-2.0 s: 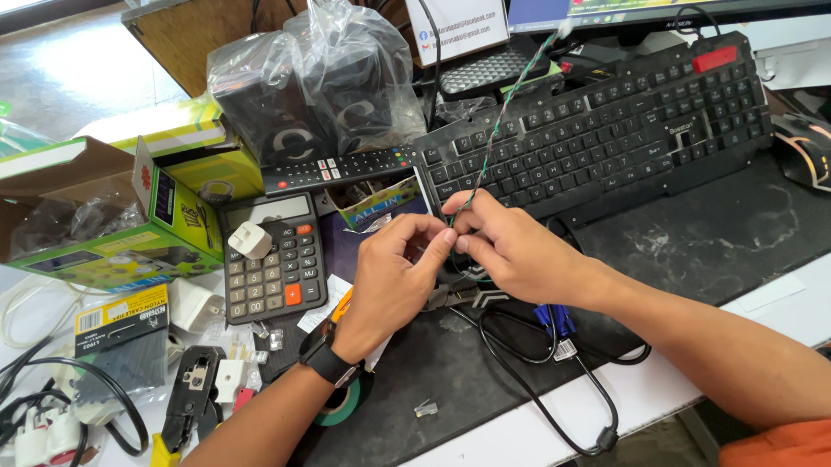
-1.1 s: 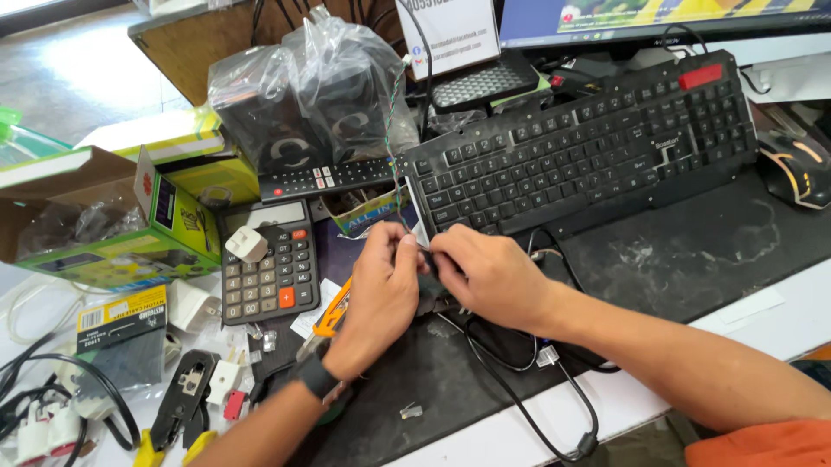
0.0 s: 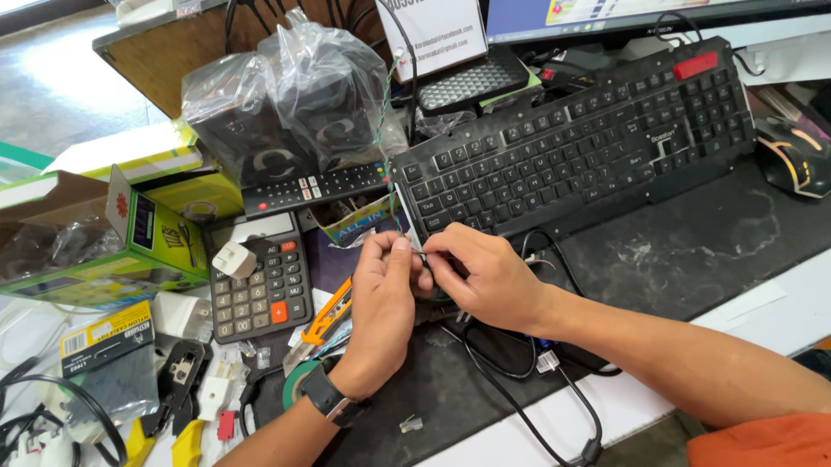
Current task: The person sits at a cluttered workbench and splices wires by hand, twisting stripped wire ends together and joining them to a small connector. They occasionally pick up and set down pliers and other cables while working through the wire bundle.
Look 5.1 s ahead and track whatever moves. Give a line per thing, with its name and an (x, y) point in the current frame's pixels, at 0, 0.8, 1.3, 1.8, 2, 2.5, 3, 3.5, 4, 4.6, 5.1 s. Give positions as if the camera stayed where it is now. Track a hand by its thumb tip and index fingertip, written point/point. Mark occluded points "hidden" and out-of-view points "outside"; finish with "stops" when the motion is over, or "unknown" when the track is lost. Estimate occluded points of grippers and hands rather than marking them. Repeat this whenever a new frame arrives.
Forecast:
twisted green and black wire bundle with white connector: (392, 208) (389, 209) (380, 204) (375, 208) (385, 206) (393, 213) (408, 212) (449, 211) (456, 206) (463, 199) (446, 197)
left hand: (401, 240)/(411, 246) (405, 251)/(406, 250) (405, 246)/(404, 247) (390, 246)/(394, 241) (399, 253)/(401, 246) (411, 262)/(409, 243) (412, 268)/(416, 247) (438, 292)/(428, 247) (437, 277)/(422, 264) (433, 290)/(433, 278) (457, 301)/(446, 290)
right hand: (432, 261)/(429, 253) (428, 263)/(424, 262) (435, 267)/(417, 265) (433, 274)/(418, 256) (427, 274)/(422, 268) (443, 251)/(436, 255) (447, 275)/(435, 263) (446, 273)/(447, 276) (443, 258)/(443, 259) (442, 250)/(446, 245) (439, 253)/(435, 232)

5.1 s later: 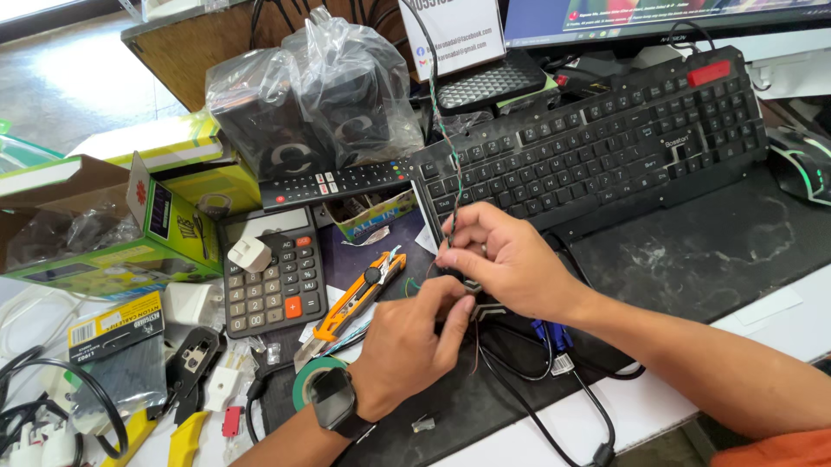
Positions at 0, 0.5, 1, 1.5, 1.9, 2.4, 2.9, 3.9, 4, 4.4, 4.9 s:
twisted green and black wire bundle with white connector: (458, 198) (434, 212) (436, 213) (422, 214) (421, 215) (397, 214) (389, 218) (400, 213) (410, 210) (401, 213) (402, 213)
left hand: (468, 303)/(457, 291) (450, 276)/(435, 256) (422, 264)/(399, 230) (427, 282)/(425, 266) (434, 265)/(426, 254) (429, 259)/(423, 252) (424, 252)/(415, 239) (441, 271)/(434, 262) (442, 274)/(439, 264) (433, 269)/(430, 260) (440, 280)/(433, 257)
right hand: (450, 255)/(447, 233) (455, 265)/(452, 249) (453, 258)/(454, 236) (451, 265)/(440, 244) (448, 268)/(445, 245) (447, 267)/(449, 250) (444, 269)/(438, 263) (446, 255)/(438, 251) stops

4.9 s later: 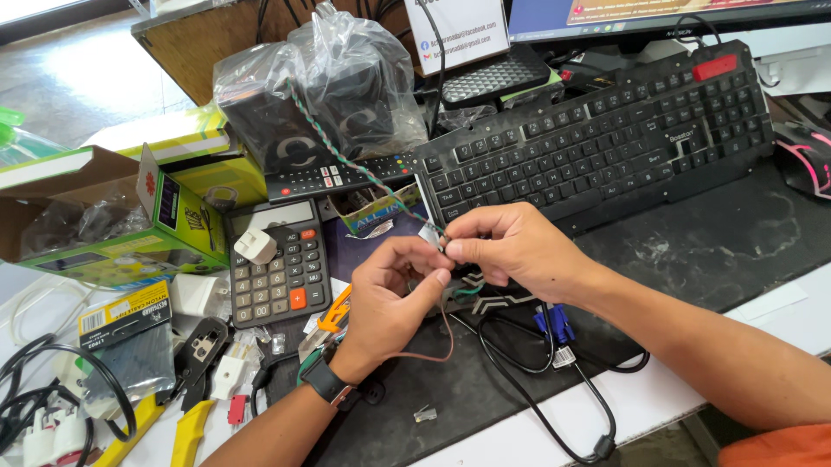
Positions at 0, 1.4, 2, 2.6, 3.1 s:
twisted green and black wire bundle with white connector: (405, 208) (392, 205) (428, 206) (410, 208) (411, 207)
left hand: (443, 274)/(436, 251) (416, 245)/(411, 228) (440, 255)/(444, 251) (424, 251)/(426, 249) (417, 242)/(417, 236)
right hand: (456, 246)/(445, 243) (450, 293)/(451, 284) (452, 272)/(459, 263) (452, 259)/(459, 250) (444, 280)/(438, 280)

